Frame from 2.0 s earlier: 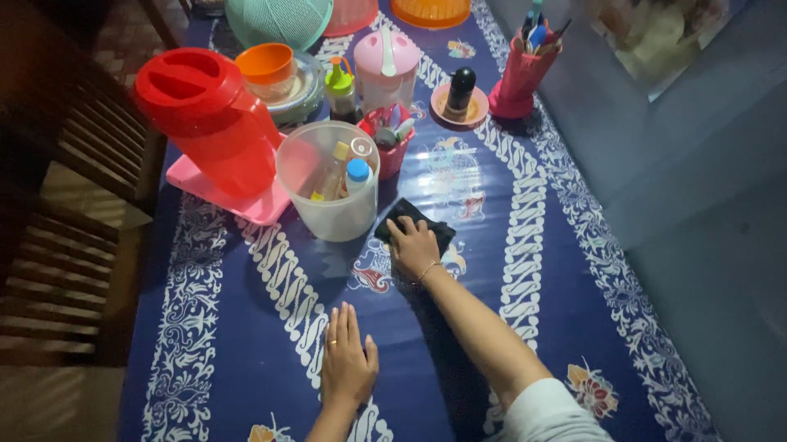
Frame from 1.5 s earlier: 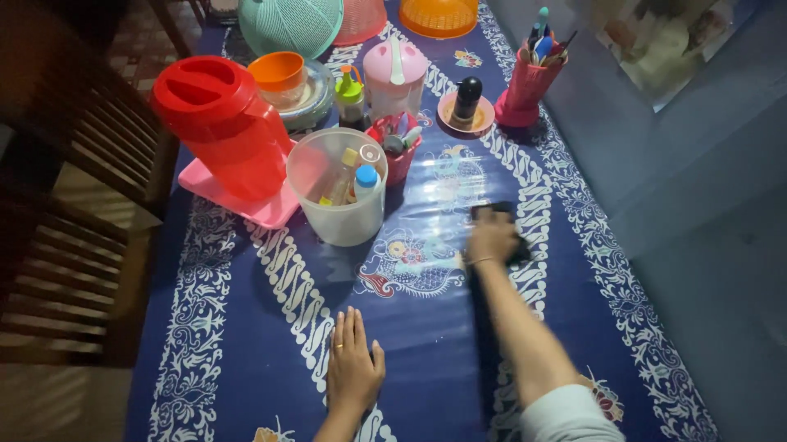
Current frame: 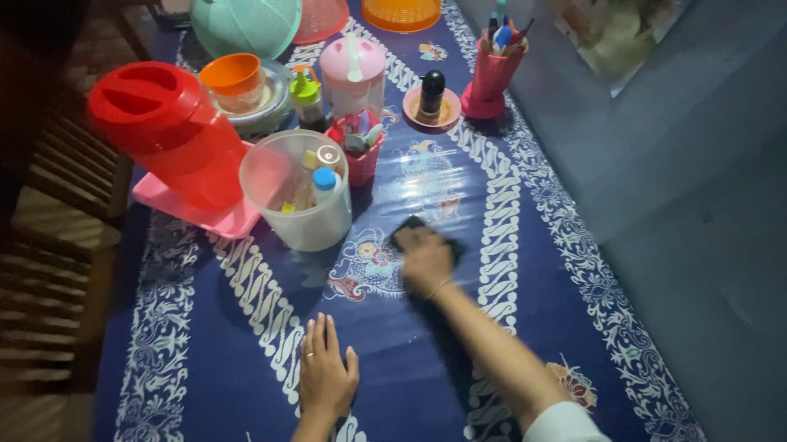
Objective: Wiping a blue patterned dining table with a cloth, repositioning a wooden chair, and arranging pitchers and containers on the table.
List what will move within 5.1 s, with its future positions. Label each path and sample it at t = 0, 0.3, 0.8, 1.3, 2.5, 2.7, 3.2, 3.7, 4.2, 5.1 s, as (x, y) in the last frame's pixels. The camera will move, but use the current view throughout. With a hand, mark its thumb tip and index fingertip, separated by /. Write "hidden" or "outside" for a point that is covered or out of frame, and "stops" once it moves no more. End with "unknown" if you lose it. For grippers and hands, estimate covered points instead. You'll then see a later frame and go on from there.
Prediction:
black folded cloth: (425, 242) (463, 239) (433, 204) (549, 204) (589, 291) (537, 318) (614, 414) outside outside outside
left hand: (349, 349)/(323, 318) (376, 295)/(357, 264) (421, 257)/(406, 236) (417, 255)/(403, 234) (362, 358)/(356, 326) (375, 398)/(369, 363) outside/(354, 420) outside outside outside
right hand: (407, 254)/(402, 236) (451, 252)/(439, 243) (421, 226)/(407, 204) (528, 193)/(541, 188) (567, 291)/(567, 271) (515, 307)/(524, 300) (587, 402)/(593, 380) outside outside outside

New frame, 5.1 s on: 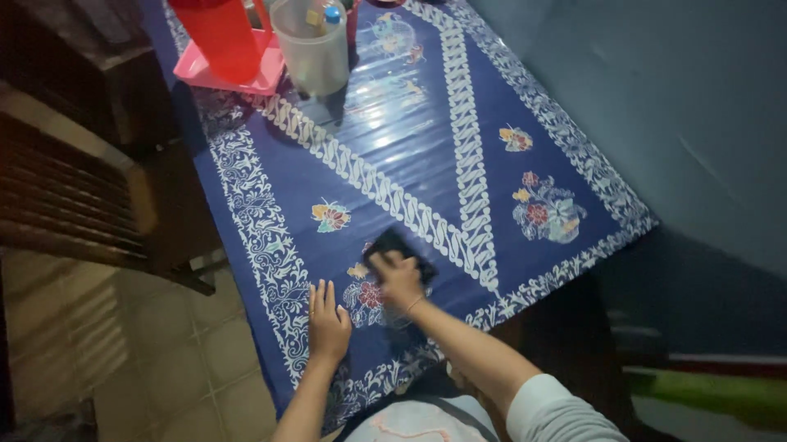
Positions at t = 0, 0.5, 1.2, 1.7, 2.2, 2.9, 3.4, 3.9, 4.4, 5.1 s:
black folded cloth: (398, 258) (416, 271) (560, 232) (481, 229) (451, 262) (498, 265) (355, 308) (353, 325) stops
left hand: (340, 308)/(328, 282) (370, 298)/(361, 272) (502, 275)/(500, 247) (432, 267)/(422, 243) (432, 270)/(424, 246) (442, 305)/(436, 280) (347, 364)/(335, 338) (401, 378)/(393, 348) outside/(556, 439) outside
right hand: (387, 282)/(373, 257) (411, 302)/(395, 284) (559, 250)/(552, 228) (472, 238)/(469, 213) (459, 288)/(439, 270) (493, 289)/(484, 266) (355, 334)/(340, 311) (424, 370)/(420, 339) outside outside

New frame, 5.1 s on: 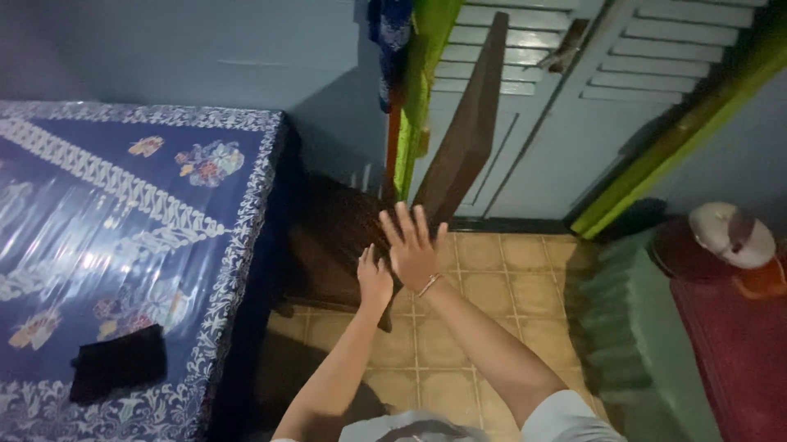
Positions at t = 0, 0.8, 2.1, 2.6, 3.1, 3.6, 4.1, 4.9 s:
dark wooden slatted chair: (412, 211) (420, 214) (421, 220) (424, 225) (435, 218) (451, 212) (445, 216) (406, 222)
left hand: (381, 258)/(373, 243) (407, 250)/(397, 250) (405, 258)/(412, 259) (410, 259)/(416, 262) (441, 269)/(441, 256) (449, 253)/(454, 252) (445, 257)/(450, 253) (407, 265)/(409, 262)
right hand: (396, 231)/(384, 212) (429, 207)/(445, 207) (431, 235)/(436, 230) (438, 241)/(445, 233) (477, 228)/(494, 218) (492, 224)/(501, 210) (486, 225)/(491, 214) (420, 236)/(430, 220)

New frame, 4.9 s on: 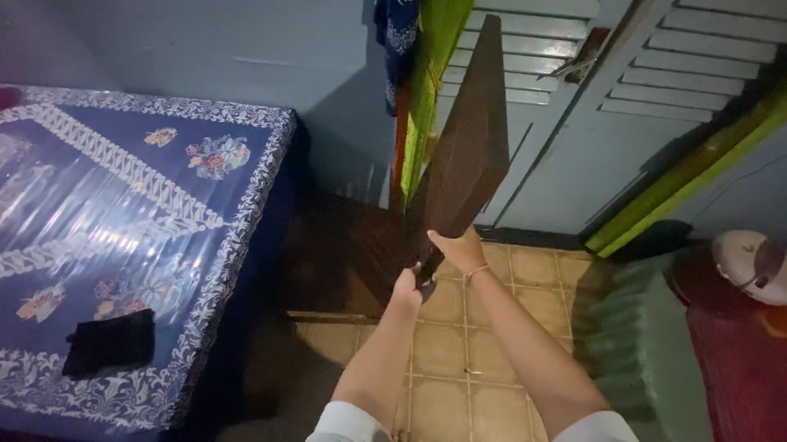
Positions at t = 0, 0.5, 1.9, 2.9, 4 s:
dark wooden slatted chair: (421, 221) (415, 230) (364, 253) (350, 243) (331, 244)
left hand: (419, 265)/(422, 263) (408, 277)/(408, 276) (349, 289)/(359, 285) (363, 275)/(375, 289) (337, 301)/(345, 265)
right hand: (431, 233)/(443, 219) (419, 242)/(436, 228) (343, 264)/(378, 226) (339, 271)/(350, 296) (305, 238)/(351, 225)

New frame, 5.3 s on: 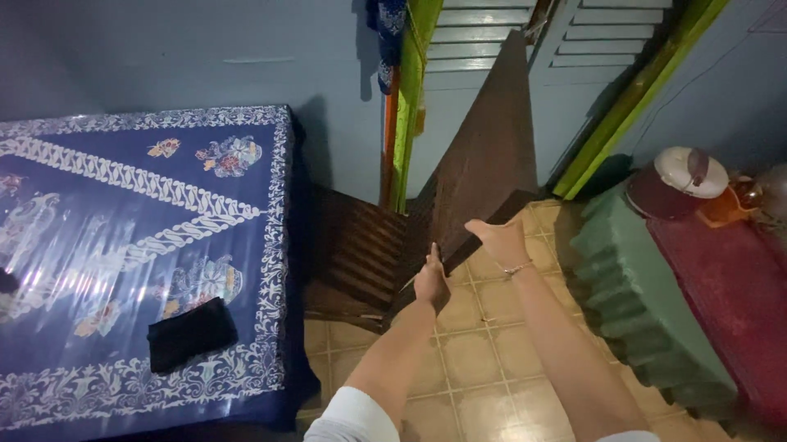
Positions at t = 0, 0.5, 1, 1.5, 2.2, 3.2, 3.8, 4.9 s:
dark wooden slatted chair: (430, 227) (450, 222) (462, 217) (441, 201) (422, 196) (422, 190) (430, 193) (467, 185)
left hand: (436, 280)/(429, 243) (467, 283)/(453, 245) (484, 277)/(470, 239) (458, 253)/(449, 225) (447, 261)/(433, 228) (447, 257)/(428, 214) (451, 263)/(431, 221) (483, 223)/(463, 196)
right hand: (469, 222)/(472, 220) (507, 227)/(506, 225) (531, 218)/(534, 208) (494, 198)/(487, 198) (447, 224)/(460, 229) (447, 224)/(453, 226) (448, 233)/(454, 236) (473, 226)/(484, 167)

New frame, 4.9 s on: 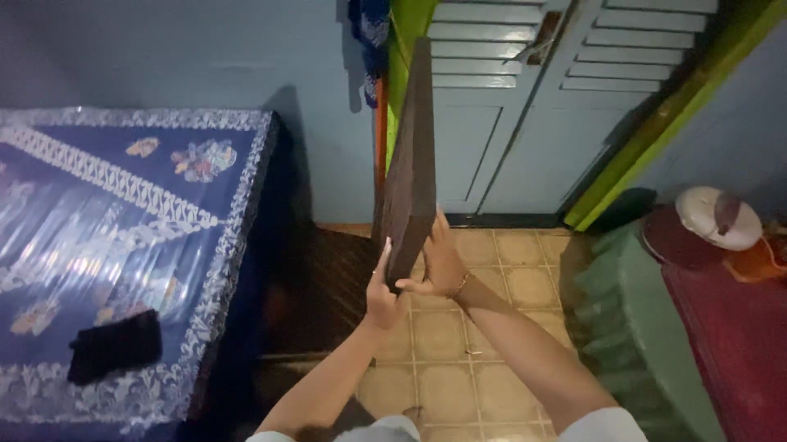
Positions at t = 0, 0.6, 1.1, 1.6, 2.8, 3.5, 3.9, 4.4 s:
dark wooden slatted chair: (393, 233) (406, 220) (417, 205) (426, 190) (408, 203) (401, 215) (387, 226) (369, 213)
left hand: (412, 277)/(388, 246) (423, 264)/(407, 251) (382, 260)/(374, 266) (404, 267)/(373, 272) (408, 330)/(368, 338) (375, 332)/(358, 330) (357, 359)/(348, 349) (336, 347)/(325, 336)
right hand: (396, 282)/(408, 217) (432, 250)/(439, 218) (430, 201)/(422, 178) (430, 182)/(431, 169) (399, 115)/(400, 132) (397, 107)/(398, 129) (385, 121)/(386, 143) (366, 93)/(344, 106)

